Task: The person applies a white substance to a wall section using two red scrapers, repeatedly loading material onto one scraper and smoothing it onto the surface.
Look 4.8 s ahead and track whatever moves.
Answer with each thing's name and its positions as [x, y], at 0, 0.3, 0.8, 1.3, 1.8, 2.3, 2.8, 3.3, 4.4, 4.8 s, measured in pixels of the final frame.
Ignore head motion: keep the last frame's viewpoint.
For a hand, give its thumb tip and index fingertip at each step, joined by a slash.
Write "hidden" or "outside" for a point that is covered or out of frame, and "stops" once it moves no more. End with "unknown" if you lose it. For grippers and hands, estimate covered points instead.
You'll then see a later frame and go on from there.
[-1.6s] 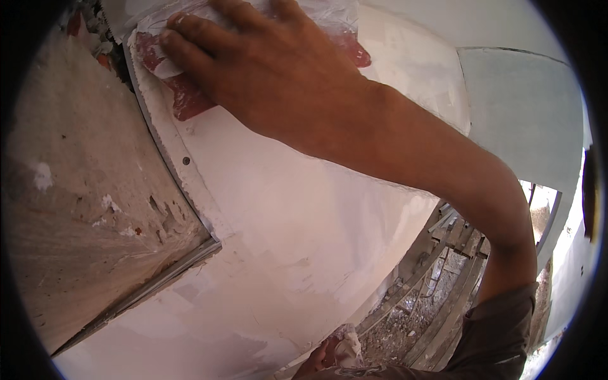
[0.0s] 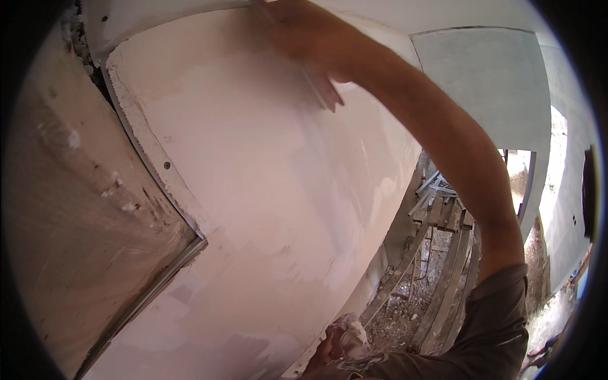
red plastic scraper: [306, 65] [234, 80] [305, 42] [378, 31] [363, 34] [348, 33] [356, 37] [387, 51] [374, 57] [361, 57]
red plastic scraper heaped with white putty: [346, 339] hidden hidden hidden hidden hidden hidden [372, 311] [364, 322] [362, 323]
right hand: [263, 33]/[259, 32] [197, 81]/[176, 43] outside/[278, 37] [394, 48]/[386, 33] [374, 47]/[366, 28] [352, 44]/[350, 23] [366, 47]/[355, 31] [384, 42]/[383, 47] [357, 16]/[361, 38] [339, 31]/[338, 31]

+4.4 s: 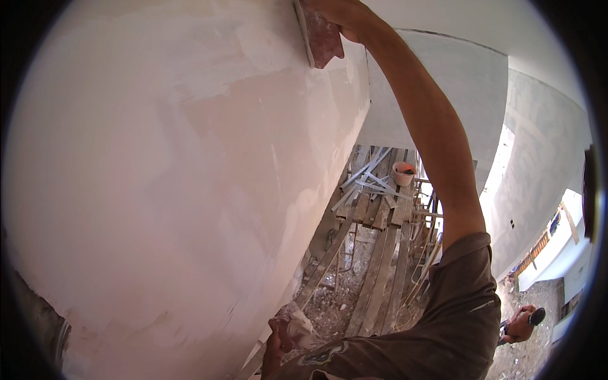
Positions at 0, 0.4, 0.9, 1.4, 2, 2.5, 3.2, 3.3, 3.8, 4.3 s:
red plastic scraper: [321, 34] [303, 32] [297, 24] [333, 28] [313, 28] [295, 29] [308, 5] [310, 5] [328, 17] [318, 11]
red plastic scraper heaped with white putty: [292, 328] [290, 330] [284, 331] [282, 336] [280, 335] [284, 337] hidden hidden hidden hidden
left hand: [275, 323]/[292, 320] [270, 326]/[287, 323] [266, 329]/[281, 325] stops
right hand: outside/[310, 9] outside [291, 2]/outside [330, 9]/[326, 12] outside outside [323, 29]/[319, 1] [321, 30]/[320, 3] [335, 39]/[337, 20] [322, 25]/[322, 6]

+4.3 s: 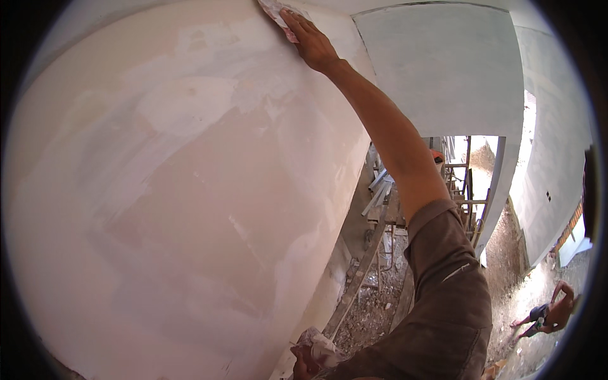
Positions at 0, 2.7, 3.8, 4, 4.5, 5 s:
red plastic scraper: [281, 17] [316, 29] [237, 64] [191, 110] [421, 212] [403, 271]
red plastic scraper heaped with white putty: hidden hidden [309, 365] [304, 373] [309, 360] [343, 308]
right hand: [291, 31]/[282, 10] [298, 13]/[297, 13] [180, 27]/[183, 12] [120, 52]/[137, 44] [448, 202]/[443, 197] [403, 267]/[401, 269]

